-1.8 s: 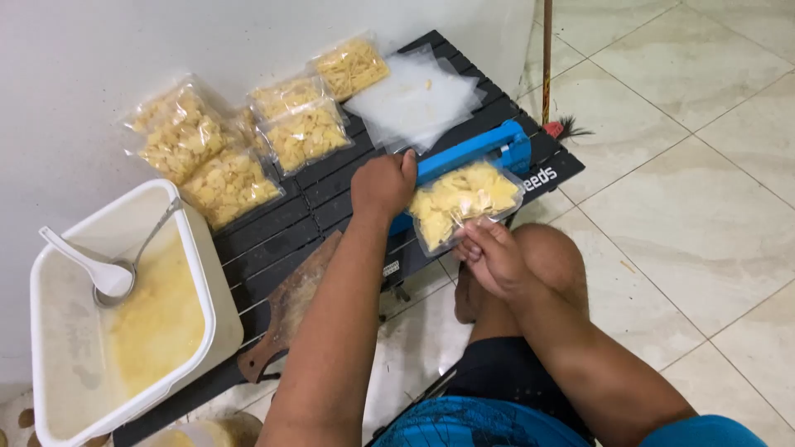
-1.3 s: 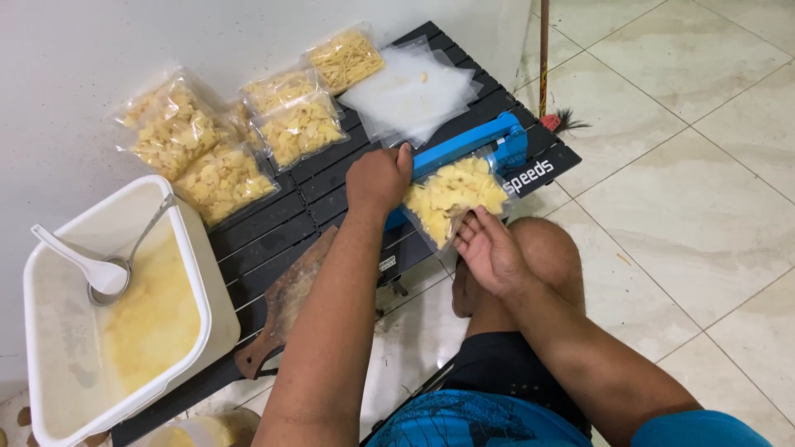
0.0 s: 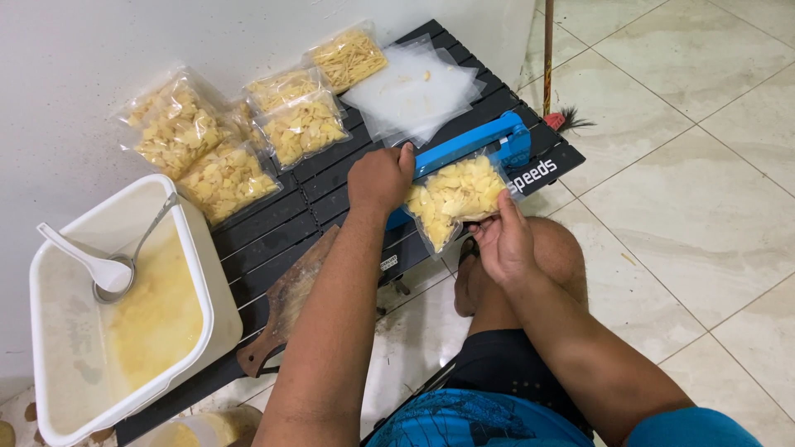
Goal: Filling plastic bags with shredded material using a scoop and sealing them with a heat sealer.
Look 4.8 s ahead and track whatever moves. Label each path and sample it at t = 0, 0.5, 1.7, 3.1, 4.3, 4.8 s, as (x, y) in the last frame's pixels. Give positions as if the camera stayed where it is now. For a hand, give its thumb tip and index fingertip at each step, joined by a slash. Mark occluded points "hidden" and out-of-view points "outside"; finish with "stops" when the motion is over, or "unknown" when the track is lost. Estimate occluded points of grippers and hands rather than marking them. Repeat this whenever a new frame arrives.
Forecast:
right hand: (506, 188)/(494, 193) (497, 191)/(482, 182) (501, 192)/(474, 183) (473, 221)/(456, 211) (449, 249)/(441, 234) (447, 246)/(444, 208)

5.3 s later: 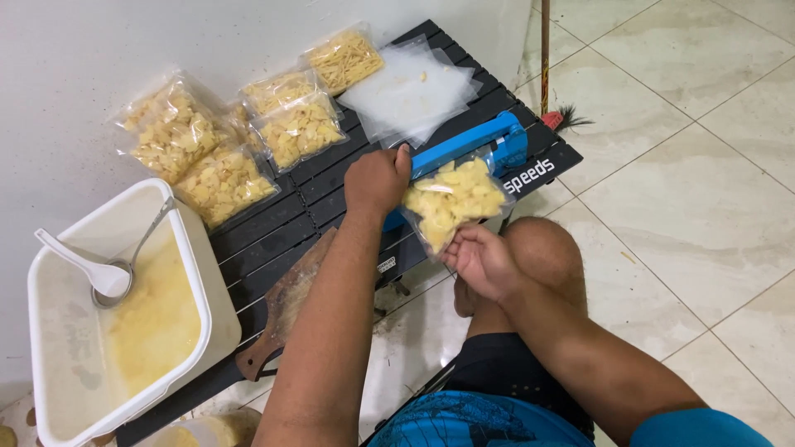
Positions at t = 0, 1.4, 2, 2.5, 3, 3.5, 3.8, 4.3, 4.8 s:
right hand: (461, 225)/(445, 225) (480, 228)/(461, 189) (491, 214)/(473, 197) (519, 190)/(483, 191) (533, 186)/(489, 188) (543, 170)/(504, 178) (537, 166)/(500, 176) (518, 171)/(483, 181) (483, 193)/(474, 193)

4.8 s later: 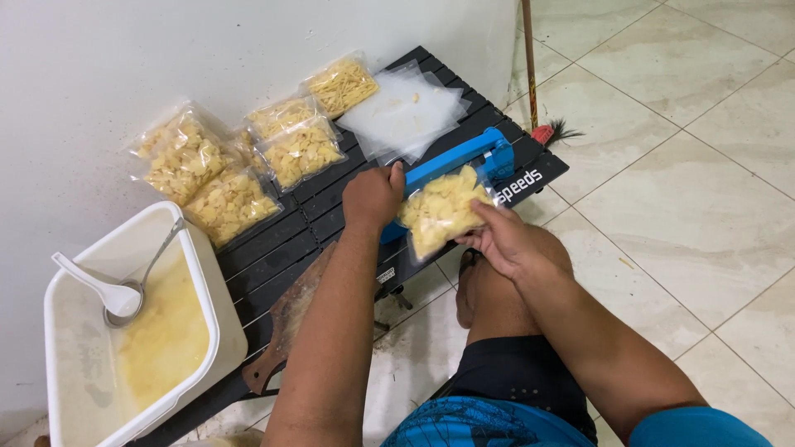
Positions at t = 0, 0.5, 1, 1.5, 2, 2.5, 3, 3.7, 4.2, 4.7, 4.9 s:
clear plastic bag of yellow slices: (445, 209) (446, 210) (445, 209) (451, 208) (449, 212) (450, 209) (446, 193) (448, 210) (444, 190) (449, 203) (449, 208)
right hand: (476, 204)/(467, 204) (468, 201)/(467, 204) (497, 199)/(463, 198) (508, 198)/(466, 190) (504, 196)/(457, 193) (514, 200)/(458, 204) (503, 206)/(458, 210) (519, 202)/(465, 203) (514, 206)/(461, 211) (519, 203)/(470, 208) (518, 201)/(468, 209)

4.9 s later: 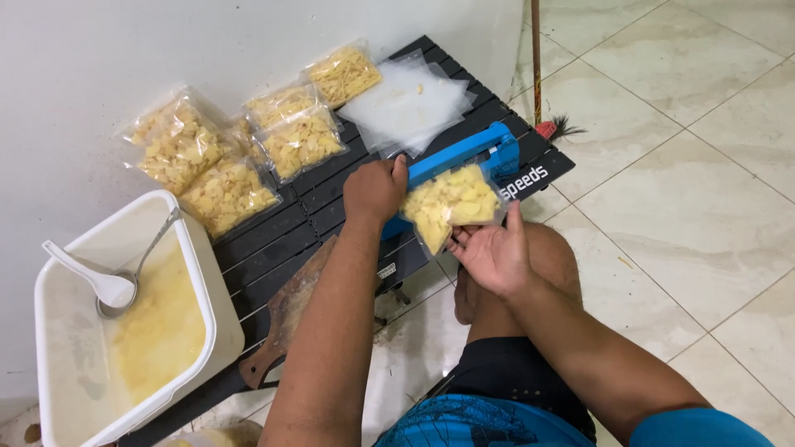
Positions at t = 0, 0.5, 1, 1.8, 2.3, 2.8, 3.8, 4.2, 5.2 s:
right hand: (522, 197)/(471, 204) (523, 198)/(478, 214) (520, 198)/(483, 231) stops

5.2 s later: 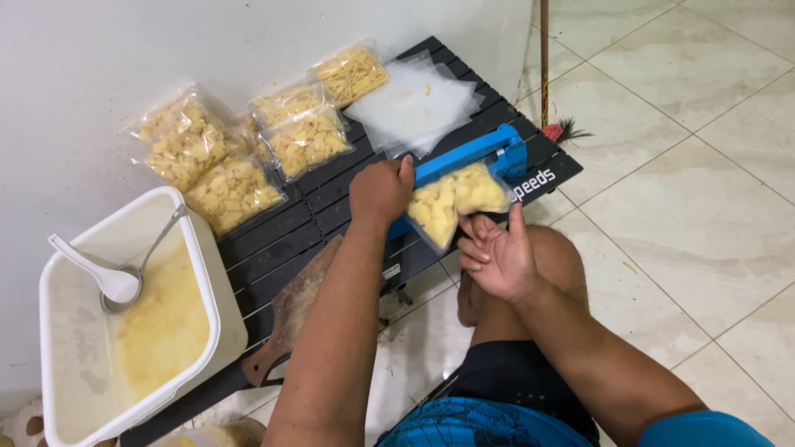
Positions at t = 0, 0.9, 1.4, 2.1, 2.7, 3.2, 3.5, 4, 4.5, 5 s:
right hand: (524, 202)/(488, 235) (524, 199)/(474, 206) (540, 199)/(481, 197) (539, 195)/(473, 194) (546, 191)/(474, 191) (534, 193)/(480, 192) (524, 185)/(480, 190) (496, 191)/(474, 196) (497, 196)/(479, 192) (484, 183)/(488, 176)

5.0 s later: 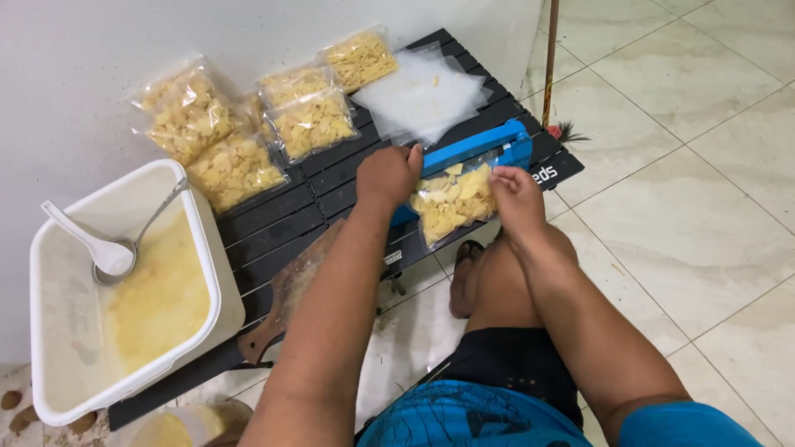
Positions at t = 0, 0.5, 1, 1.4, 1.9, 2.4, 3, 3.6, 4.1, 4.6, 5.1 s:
clear plastic bag of yellow slices: (453, 202) (453, 206) (450, 213) (404, 258) (323, 285) (314, 284) (329, 309) (323, 303) (341, 292) (338, 299) (332, 305)
left hand: (415, 146)/(410, 168) (373, 192)/(385, 206) (409, 204)/(411, 204) (363, 272)/(362, 272) (283, 319)/(283, 318) (280, 331)/(281, 322) (292, 344)/(305, 347) (281, 352)/(254, 350) (338, 330)/(322, 286) (336, 326)/(322, 286) (329, 340)/(306, 301)
right hand: (489, 178)/(493, 171) (490, 171)/(492, 178) (478, 180)/(483, 181) (454, 257)/(466, 254) (370, 261)/(376, 264) (364, 272)/(365, 270) (374, 278)/(380, 292) (370, 270)/(377, 283) (372, 272)/(378, 284) (368, 308)/(328, 291) (361, 304)/(331, 281)

